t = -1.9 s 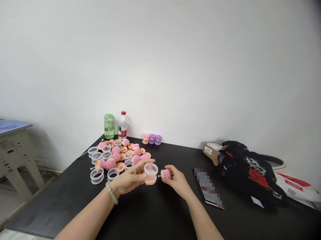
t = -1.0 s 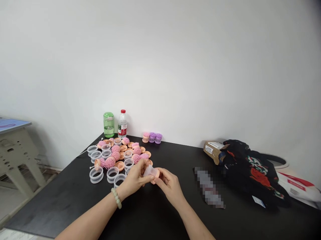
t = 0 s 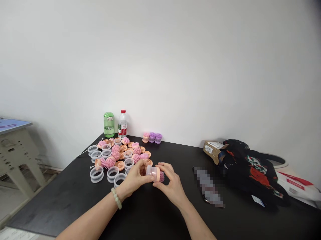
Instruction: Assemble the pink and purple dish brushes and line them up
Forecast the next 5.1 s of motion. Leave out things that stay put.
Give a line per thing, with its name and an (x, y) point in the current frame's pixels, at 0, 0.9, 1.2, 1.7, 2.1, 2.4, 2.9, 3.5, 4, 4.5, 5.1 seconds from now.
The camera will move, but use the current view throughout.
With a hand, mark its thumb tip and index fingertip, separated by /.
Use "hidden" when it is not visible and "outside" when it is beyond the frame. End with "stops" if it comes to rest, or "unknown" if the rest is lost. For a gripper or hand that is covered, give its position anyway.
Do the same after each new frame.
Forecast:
clear plastic brush body: (151, 173) (144, 177) (143, 175) (126, 173) (122, 170) stops
peach brush cap: (157, 175) (167, 178) (166, 176) (157, 168) (150, 162) stops
purple brush head: (159, 136) (159, 136) (159, 136) (159, 136) (159, 136) (157, 136) (158, 146) (157, 171) (163, 171) stops
clear plastic brush body: (158, 140) (158, 140) (158, 140) (158, 140) (158, 140) (157, 140) (157, 151) (150, 174) (156, 173) stops
purple brush cap: (158, 142) (158, 142) (158, 142) (158, 142) (158, 142) (156, 142) (156, 153) (154, 161) (150, 174) stops
left hand: (156, 177)/(150, 168) (144, 184)/(147, 172) (142, 182)/(145, 172) (149, 190)/(154, 173) (152, 194)/(153, 179) (150, 189)/(149, 174) (150, 188)/(148, 175) (153, 182)/(153, 169) stops
right hand: (154, 182)/(155, 167) (166, 185)/(163, 175) (165, 183)/(162, 169) (152, 182)/(148, 162) (160, 150)/(159, 140) (155, 141)/(156, 135) (157, 148)/(158, 143) (153, 174)/(155, 164) (159, 171)/(157, 168) (158, 176)/(158, 162) (158, 177)/(157, 163)

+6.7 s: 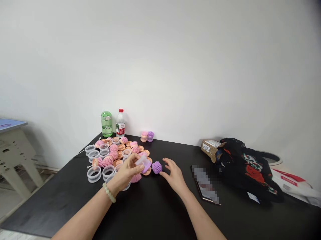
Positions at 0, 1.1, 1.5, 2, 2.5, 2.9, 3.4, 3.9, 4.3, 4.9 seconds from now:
clear plastic brush body: (142, 163) (149, 171) (150, 173) (146, 184) (145, 177) (145, 175) (145, 174) stops
purple brush cap: (146, 167) (156, 172) (159, 174) (170, 174) (160, 169) (158, 164) stops
purple brush head: (150, 134) (150, 134) (150, 134) (150, 134) (150, 134) (150, 134) (150, 134) (149, 137) (157, 144) (159, 171)
clear plastic brush body: (150, 138) (150, 138) (150, 138) (150, 138) (150, 138) (150, 138) (150, 138) (149, 140) (155, 143) (151, 173)
purple brush cap: (150, 140) (150, 140) (150, 140) (150, 140) (150, 140) (150, 140) (150, 140) (149, 142) (153, 142) (150, 158)
left hand: (145, 165)/(140, 162) (154, 178)/(151, 166) (153, 175)/(149, 169) (144, 188)/(153, 177) (141, 175)/(152, 169) (140, 173)/(149, 165) (154, 192)/(155, 170) (152, 187)/(152, 167) (144, 172)/(150, 163) (151, 176)/(153, 167)
right hand: (161, 171)/(161, 160) (153, 178)/(153, 166) (156, 179)/(156, 169) (171, 176)/(173, 174) (157, 171)/(158, 163) (163, 172)/(158, 159) (154, 146)/(152, 137) (148, 139)/(149, 135) (153, 144)/(155, 140) (154, 169)/(153, 167)

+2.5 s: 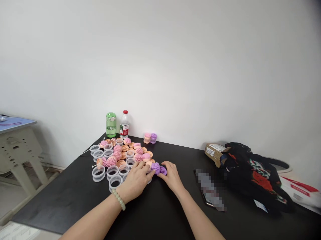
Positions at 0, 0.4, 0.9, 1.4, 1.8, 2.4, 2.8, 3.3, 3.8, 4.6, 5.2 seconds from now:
purple brush head: (153, 136) (153, 136) (153, 136) (153, 139) (160, 146) (163, 173) (163, 170) (166, 173) (165, 173) (167, 182) (174, 166)
clear plastic brush body: (153, 140) (153, 140) (153, 140) (152, 141) (158, 144) (155, 174) (157, 175) (158, 176) (157, 175) (158, 181) (156, 189)
purple brush cap: (153, 142) (153, 142) (153, 142) (152, 143) (156, 143) (154, 159) (151, 178) (152, 178) (152, 177) (151, 182) (149, 197)
left hand: (144, 176)/(156, 171) (143, 174)/(152, 166) (157, 194)/(158, 172) (155, 188)/(155, 168) (148, 174)/(154, 165) (155, 178)/(157, 169) (156, 179)/(157, 171) (156, 179)/(157, 172) (155, 176)/(157, 169) (157, 182)/(155, 176) (151, 186)/(159, 180)
right hand: (160, 174)/(161, 165) (166, 174)/(161, 161) (157, 147)/(155, 139) (151, 141)/(152, 137) (157, 145)/(158, 142) (158, 171)/(156, 169) (157, 175)/(157, 169) (157, 182)/(159, 167) (161, 182)/(160, 165) (162, 198)/(161, 178) (168, 170)/(172, 163)

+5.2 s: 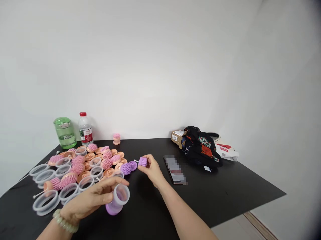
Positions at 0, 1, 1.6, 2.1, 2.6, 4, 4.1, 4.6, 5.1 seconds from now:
purple brush cap: (132, 165) hidden hidden hidden hidden (126, 169) (127, 164) stops
purple brush head: (143, 162) (131, 164) (131, 164) (131, 164) (131, 164) (130, 164) (130, 162) (131, 159) (131, 159)
clear plastic brush body: (120, 196) (121, 179) (122, 179) (123, 179) (121, 191) (115, 193) stops
purple brush cap: (113, 208) (127, 179) (128, 179) (130, 179) (143, 167) (136, 177) stops
left hand: (114, 195)/(126, 183) (125, 192)/(120, 173) (125, 189)/(119, 176) (125, 182)/(118, 178) (116, 199)/(126, 182) (118, 178)/(118, 174) (113, 172)/(113, 171) (105, 168)/(105, 166) (107, 169)/(108, 165)
right hand: (138, 168)/(141, 160) (127, 183)/(125, 171) (127, 188)/(127, 167) (127, 186)/(127, 173) (142, 171)/(144, 163) (136, 165)/(135, 160) (132, 160)/(132, 156) (114, 143)/(112, 137) (116, 143)/(118, 138)

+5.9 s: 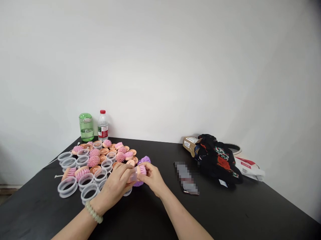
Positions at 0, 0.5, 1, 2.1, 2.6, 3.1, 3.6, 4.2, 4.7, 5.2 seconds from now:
pink brush head: (141, 172) (141, 173) (142, 174) (151, 190) (145, 171) stops
clear plastic brush body: (133, 175) (132, 176) (132, 177) (129, 216) (136, 179) (135, 185) (133, 176) stops
peach brush cap: hidden hidden hidden (120, 225) (131, 203) (139, 188) (140, 176) (138, 177) (138, 178) (147, 175)
left hand: (133, 177)/(136, 172) (134, 178)/(135, 174) (133, 179)/(136, 174) (129, 230)/(135, 215) (134, 185)/(140, 176) (132, 192)/(143, 177) (137, 182)/(137, 172) (135, 173)/(132, 175) (134, 172)/(129, 179) (134, 172)/(132, 172)
right hand: (135, 176)/(138, 170) (137, 180)/(138, 164) (137, 184)/(138, 162) (152, 207)/(147, 189) (142, 177)/(142, 168) (145, 180)/(144, 165) (138, 179)/(136, 171) (136, 183)/(136, 173) (133, 190)/(134, 174) (145, 184)/(146, 170)

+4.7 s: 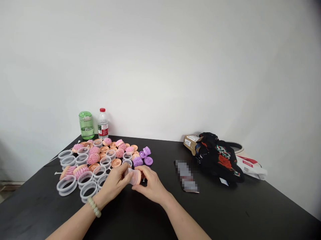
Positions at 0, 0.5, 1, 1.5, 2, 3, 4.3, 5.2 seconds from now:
pink brush head: (145, 170) (145, 170) (145, 170) (145, 170) (145, 170) (145, 170) (140, 172) (138, 175)
peach brush cap: (137, 177) (145, 174) (142, 192) (133, 190) (133, 190) (133, 190) (133, 190) hidden
left hand: (133, 170)/(129, 178) (133, 171)/(132, 171) (131, 185)/(133, 173) (122, 179)/(132, 174) (127, 167)/(122, 169) (139, 193)/(142, 175) (117, 174)/(123, 167) (137, 183)/(129, 169)
right hand: (133, 188)/(134, 172) (145, 182)/(145, 169) (149, 199)/(147, 193) (152, 189)/(148, 183) (153, 171)/(151, 161) (149, 168)/(144, 159) (139, 176)/(140, 169) (135, 183)/(140, 167)

